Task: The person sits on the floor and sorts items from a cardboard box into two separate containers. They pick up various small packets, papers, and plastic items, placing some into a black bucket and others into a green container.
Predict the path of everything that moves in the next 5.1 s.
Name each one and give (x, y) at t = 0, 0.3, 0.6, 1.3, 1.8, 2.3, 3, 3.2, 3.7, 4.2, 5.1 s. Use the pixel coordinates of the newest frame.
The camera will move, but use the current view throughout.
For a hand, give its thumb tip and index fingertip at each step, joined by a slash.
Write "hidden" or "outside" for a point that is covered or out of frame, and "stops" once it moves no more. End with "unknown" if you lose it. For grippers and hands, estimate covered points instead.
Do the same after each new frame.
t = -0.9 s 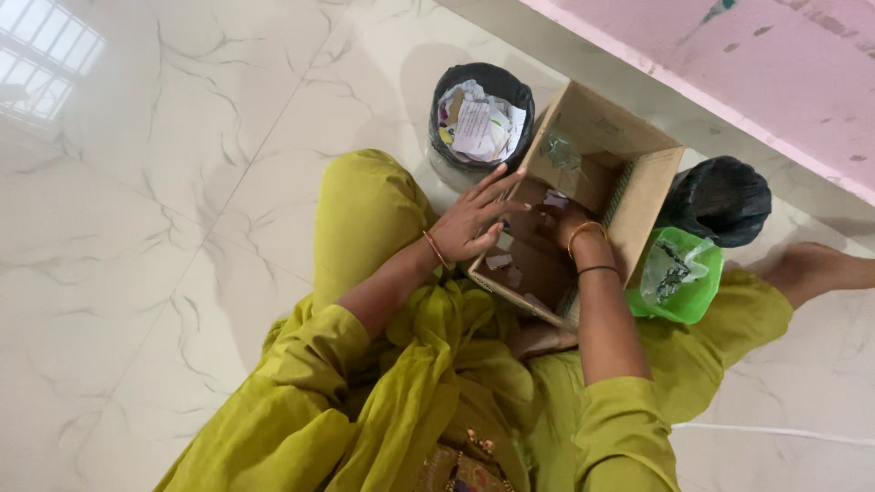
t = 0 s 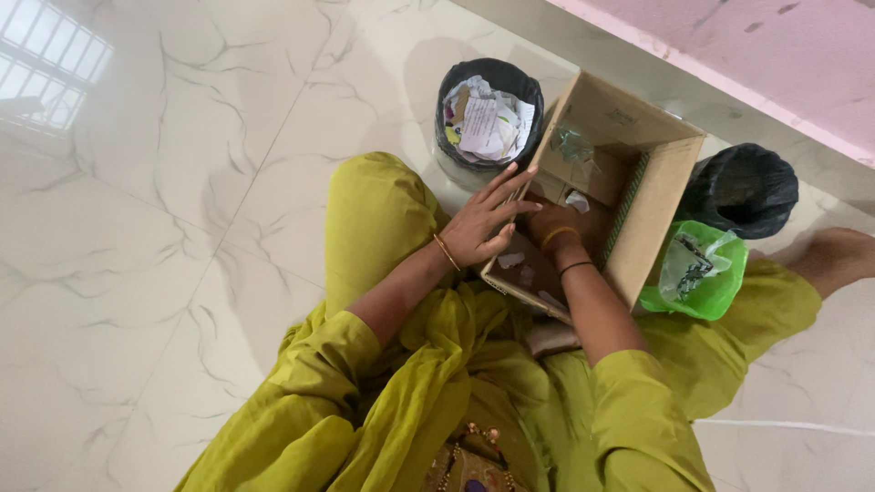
bunch of white, purple and green wrappers: (576, 201) (577, 200) (585, 202) (608, 208) (630, 214) (684, 262) stops
right hand: (527, 223)/(526, 202) (537, 215)/(538, 196) (574, 204)/(587, 196) (561, 212)/(575, 188) (627, 200)/(643, 195) (728, 247)/(745, 239) (576, 227)/(578, 224) (575, 222)/(578, 222) (530, 229)/(538, 208) (505, 251)/(504, 238) (569, 212)/(562, 192)

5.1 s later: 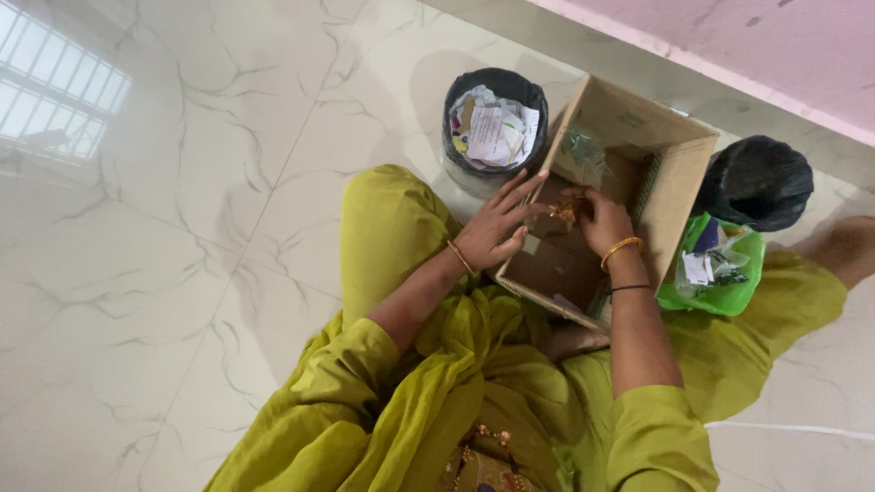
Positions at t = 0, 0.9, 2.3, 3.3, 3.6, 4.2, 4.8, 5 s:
gold foil wrapper: (563, 212) (709, 264) (712, 272) stops
small brown cardboard scrap: hidden hidden hidden hidden hidden hidden (617, 160) (548, 135)
right hand: (580, 210)/(572, 191) (677, 239)/(686, 224) (588, 204)/(598, 196) (544, 220)/(542, 205) (527, 221)/(528, 201) (526, 222)/(534, 205) (607, 167)/(622, 161) (564, 148)/(580, 125)

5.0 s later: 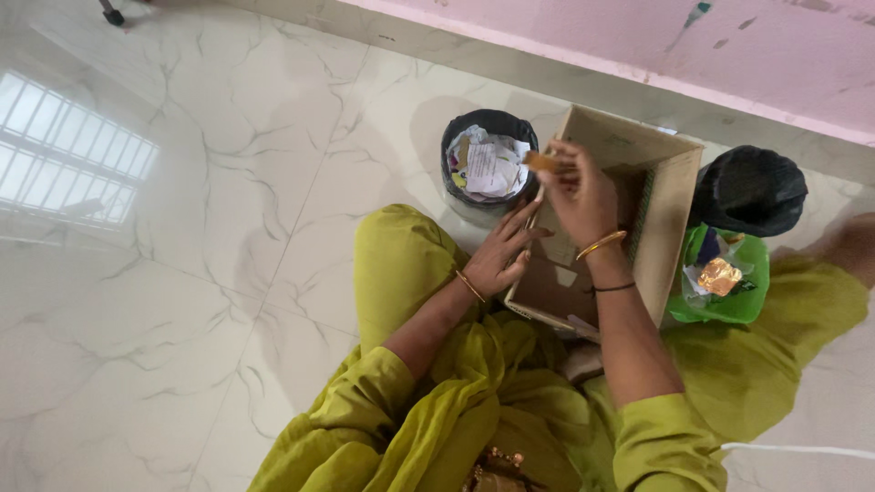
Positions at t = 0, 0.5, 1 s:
small brown cardboard scrap: (543, 163) (486, 164) (486, 164)
left hand: (525, 256)/(546, 232) (519, 258)/(540, 234) (577, 252)/(565, 246)
right hand: (551, 171)/(564, 149) (636, 231)/(644, 210) (652, 260)/(648, 253)

